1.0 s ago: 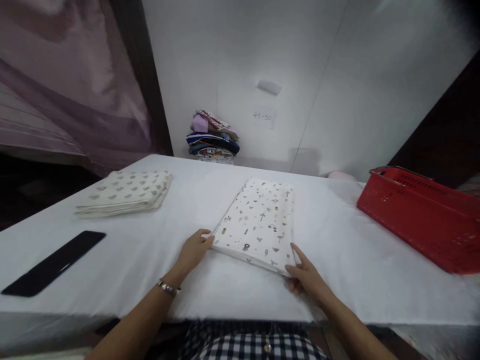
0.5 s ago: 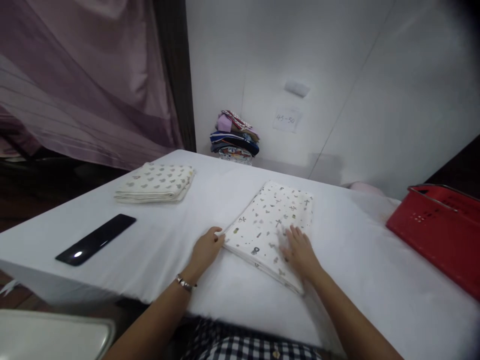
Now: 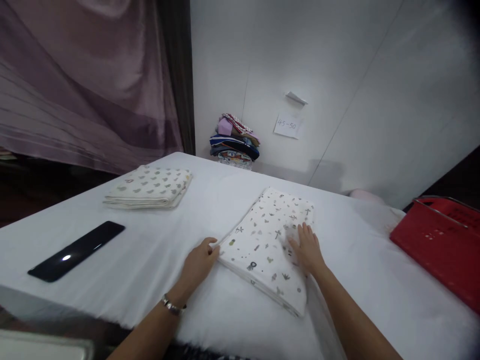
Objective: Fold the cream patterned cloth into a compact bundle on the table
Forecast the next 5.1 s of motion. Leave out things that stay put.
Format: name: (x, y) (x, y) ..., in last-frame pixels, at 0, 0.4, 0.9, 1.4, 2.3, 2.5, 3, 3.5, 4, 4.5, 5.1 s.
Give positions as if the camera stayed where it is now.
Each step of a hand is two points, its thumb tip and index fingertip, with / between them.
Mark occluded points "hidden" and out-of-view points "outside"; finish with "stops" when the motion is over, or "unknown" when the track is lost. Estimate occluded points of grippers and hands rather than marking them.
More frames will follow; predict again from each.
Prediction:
left hand: (217, 247)/(217, 243) (216, 248)/(216, 244) (219, 246)/(218, 245) (241, 231)/(239, 230) (241, 231)/(241, 232) (241, 232)/(239, 231) (240, 231)/(239, 233) (242, 232)/(244, 236) (241, 232)/(244, 226) (242, 229)/(245, 225) (245, 233)/(248, 235)
right hand: (290, 239)/(298, 228) (290, 231)/(298, 223) (286, 215)/(288, 210) (262, 203)/(258, 202) (264, 204)/(262, 204) (263, 203)/(260, 203) (260, 203)/(257, 204) (263, 204)/(261, 205) (264, 205)/(259, 203) (264, 205)/(262, 206) (263, 204)/(263, 207)

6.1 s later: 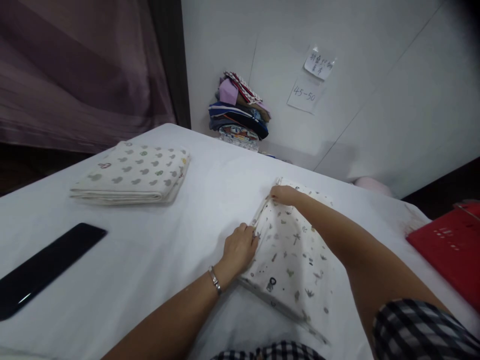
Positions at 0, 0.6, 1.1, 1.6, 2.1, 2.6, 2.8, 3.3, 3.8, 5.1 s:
left hand: (257, 238)/(255, 233) (258, 238)/(254, 233) (259, 239)/(254, 240) (258, 238)/(257, 229) (250, 231)/(250, 230) (250, 231)/(247, 237) (248, 231)/(247, 237) (249, 232)/(248, 239) stops
right hand: (275, 199)/(273, 200) (279, 198)/(274, 198) (277, 204)/(269, 199) (279, 202)/(274, 201) (273, 198)/(266, 196) (264, 217)/(263, 206) (264, 220)/(264, 209) (260, 252)/(261, 229) (247, 285)/(245, 254) (302, 211)/(307, 202)

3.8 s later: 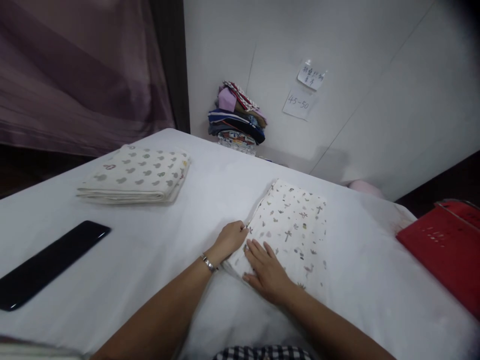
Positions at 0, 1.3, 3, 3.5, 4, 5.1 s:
right hand: (245, 279)/(242, 249) (297, 211)/(302, 203) (283, 180)/(280, 181) (281, 178)/(280, 179) (280, 181)/(278, 181) (281, 183)/(280, 182)

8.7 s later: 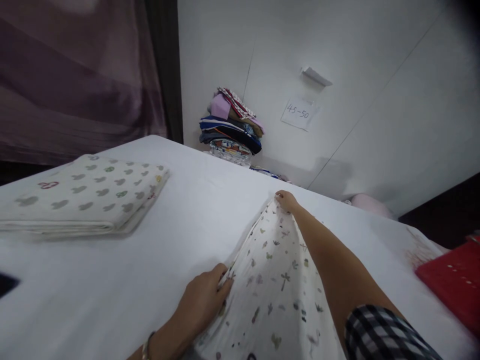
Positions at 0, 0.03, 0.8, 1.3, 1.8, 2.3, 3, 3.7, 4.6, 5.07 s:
cream cloth with small printed figures: (275, 288) (274, 288) (274, 288) (275, 289) (276, 291) (276, 289) (279, 296) stops
right hand: (277, 197)/(275, 194) (277, 197)/(275, 194) (277, 198)/(276, 194) (275, 204)/(277, 196) (273, 212)/(271, 205) (270, 209)/(266, 209) (270, 212)/(266, 207) (260, 229)/(256, 231) (257, 230)/(252, 232) (252, 235)/(245, 220)

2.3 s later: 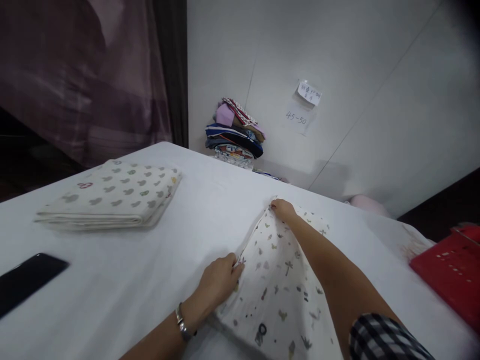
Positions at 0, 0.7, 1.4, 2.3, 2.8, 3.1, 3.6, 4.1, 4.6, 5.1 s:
cream cloth with small printed figures: (281, 276) (284, 281) (284, 282) (281, 280) (282, 281) (283, 280) (289, 280) (297, 286) (298, 288) (299, 289)
left hand: (241, 264)/(235, 272) (242, 263)/(235, 275) (243, 262)/(236, 273) (245, 263)/(239, 273) (240, 265)/(236, 269) (242, 263)/(236, 268) (244, 265)/(233, 270) (228, 291)/(224, 290) (218, 308)/(212, 313) (236, 292)/(227, 295)
right hand: (273, 207)/(270, 208) (273, 210)/(269, 205) (264, 225)/(261, 227) (262, 225)/(258, 228) (258, 230)/(251, 217) (254, 250)/(256, 231) (316, 330)/(313, 300) outside outside outside

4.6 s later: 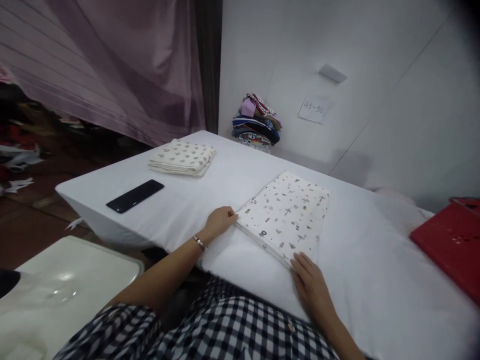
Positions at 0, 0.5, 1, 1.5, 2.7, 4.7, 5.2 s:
cream cloth with small printed figures: (287, 212) (288, 213) (287, 213) (286, 212) (285, 213) (280, 222) (280, 222)
left hand: (237, 216)/(233, 219) (247, 210)/(242, 213) (243, 209)/(241, 211) (245, 204)/(244, 205) (254, 203)/(246, 208) (281, 175)/(276, 175) (286, 173)/(280, 175)
right hand: (295, 275)/(290, 262) (297, 277)/(289, 262) (296, 277)/(289, 262) (297, 277)/(289, 262) (311, 266)/(311, 254) (323, 193)/(327, 194) (321, 189)/(322, 191)

